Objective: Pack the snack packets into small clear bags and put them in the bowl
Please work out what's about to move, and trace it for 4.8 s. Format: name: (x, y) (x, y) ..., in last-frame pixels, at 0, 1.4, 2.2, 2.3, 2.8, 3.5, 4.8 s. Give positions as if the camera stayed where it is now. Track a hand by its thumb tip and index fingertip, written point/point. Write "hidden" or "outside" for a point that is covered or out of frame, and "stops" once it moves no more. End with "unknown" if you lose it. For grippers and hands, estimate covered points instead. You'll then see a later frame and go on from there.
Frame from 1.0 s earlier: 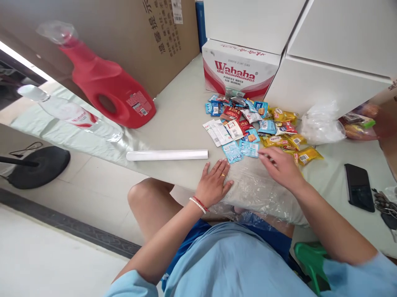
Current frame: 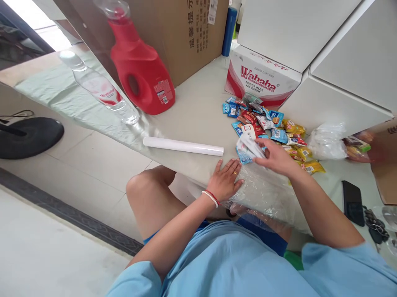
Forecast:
white snack packets: (251, 147) (264, 183) (264, 183) (264, 183) (265, 185) (259, 180) (258, 175)
clear plastic bag: (264, 191) (262, 199) (266, 177) (267, 177) (264, 179) (263, 184) (255, 178)
left hand: (244, 180)/(243, 165) (218, 183)/(238, 171) (237, 159)/(237, 153) (240, 162)/(242, 157) (246, 177)/(251, 174) (240, 174)/(238, 170) (250, 196)/(264, 182)
right hand: (252, 158)/(252, 142) (284, 226)/(281, 197) (293, 176)/(289, 170) (282, 167)/(279, 160) (264, 165)/(260, 165) (260, 192)/(256, 180) (262, 178)/(258, 179)

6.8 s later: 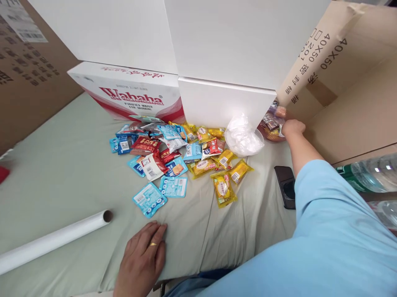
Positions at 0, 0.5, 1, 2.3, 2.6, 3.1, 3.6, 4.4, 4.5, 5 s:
small wad of folded plastic bags: hidden hidden hidden (172, 226) (186, 228) (187, 254) stops
clear plastic bag: hidden hidden hidden hidden (179, 227) (178, 226) (177, 229) (193, 235) (196, 234) (195, 225)
left hand: (160, 238)/(168, 227) (160, 240)/(167, 227) (161, 241)/(170, 228) (166, 250)/(158, 216) (176, 243)/(169, 223) (167, 230)/(169, 226) (159, 244)/(166, 238) (149, 234)/(159, 229) (166, 234)/(175, 229) (176, 249)/(183, 247)
right hand: (282, 119)/(286, 124) (265, 132)/(265, 128) (263, 144)/(259, 139) (177, 226)/(183, 216) (180, 231)/(179, 217) (187, 227)/(191, 217) (194, 210)/(198, 201) (202, 202)/(203, 195) (200, 205)/(202, 196) (209, 190)/(208, 185)

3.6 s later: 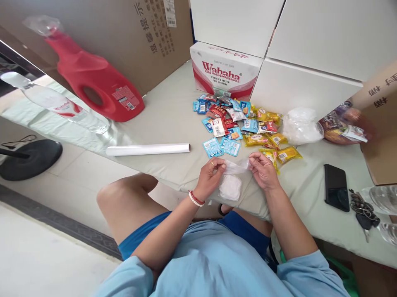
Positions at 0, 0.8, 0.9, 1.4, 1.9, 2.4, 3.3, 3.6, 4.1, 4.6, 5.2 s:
clear plastic bag: (236, 166) (247, 173) (249, 174) (248, 170) (243, 166) (243, 168) (259, 161) (235, 150) (213, 162) (195, 181) (211, 180)
left hand: (228, 166)/(228, 168) (228, 154)/(225, 160) (237, 160)/(234, 166) (242, 171)/(239, 177) (226, 160)/(221, 164) (234, 157)/(233, 160) (236, 161)/(231, 163) (200, 152)/(194, 153) (180, 159)/(177, 159) (165, 176)/(167, 176) (215, 183)/(206, 155)
right hand: (251, 159)/(252, 157) (258, 155)/(257, 154) (257, 156)/(256, 154) (261, 152)/(259, 151) (262, 154)/(261, 151) (245, 163)/(243, 162) (265, 153)/(265, 154) (266, 154)/(267, 154) (236, 165)/(237, 154) (221, 171)/(214, 164) (218, 168)/(207, 170)

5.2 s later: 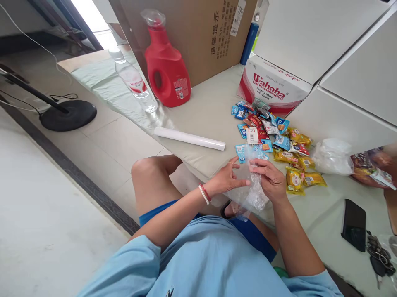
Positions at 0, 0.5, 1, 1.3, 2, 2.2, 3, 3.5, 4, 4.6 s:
small wad of folded plastic bags: (257, 198) (257, 198) (257, 198) (257, 198) (257, 189) (287, 192) (289, 174) stops
clear plastic bag: (249, 181) (246, 179) (245, 185) (232, 180) (236, 179) (239, 180) (239, 184) (247, 180) (246, 186) (246, 186)
left hand: (251, 185)/(241, 158) (210, 153)/(208, 156) (238, 155)/(234, 158) (202, 160)/(196, 156) (212, 170)/(209, 170) (211, 167)/(208, 169) (211, 175)/(207, 175) (233, 169)/(237, 164) (237, 170)/(238, 158) unknown
right hand: (257, 173)/(248, 172) (273, 187)/(264, 183) (274, 186)/(267, 185) (268, 184)/(260, 183) (257, 197)/(262, 178) (286, 193)/(295, 176) (248, 152)/(245, 153) (250, 187)/(245, 178) (280, 180)/(272, 177) (263, 138)/(260, 134)

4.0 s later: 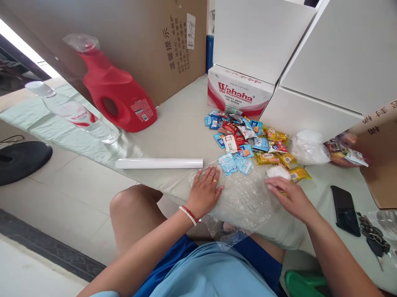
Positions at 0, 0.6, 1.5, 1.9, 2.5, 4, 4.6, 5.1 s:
dark blue snack packet: (214, 122) (214, 122) (214, 122) (220, 144) (231, 190) (228, 192) stops
right hand: (267, 188)/(259, 186) (243, 144)/(239, 140) (238, 128)/(233, 122) unknown

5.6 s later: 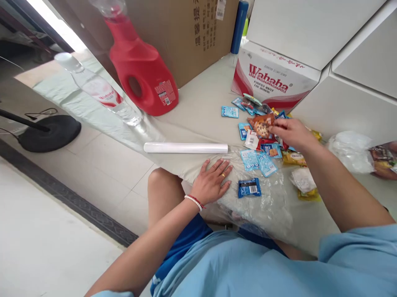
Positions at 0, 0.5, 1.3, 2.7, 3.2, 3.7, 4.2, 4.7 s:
clear plastic bag: (254, 202) (254, 202) (254, 202) (247, 186) (245, 179) (246, 174) (233, 173) (237, 177)
left hand: (230, 182)/(234, 167) (230, 182)/(234, 168) (231, 182)/(236, 166) (217, 182)/(214, 187) (219, 167)/(216, 163) (227, 169)/(214, 144) (223, 165)/(223, 155) (231, 172)/(232, 175)

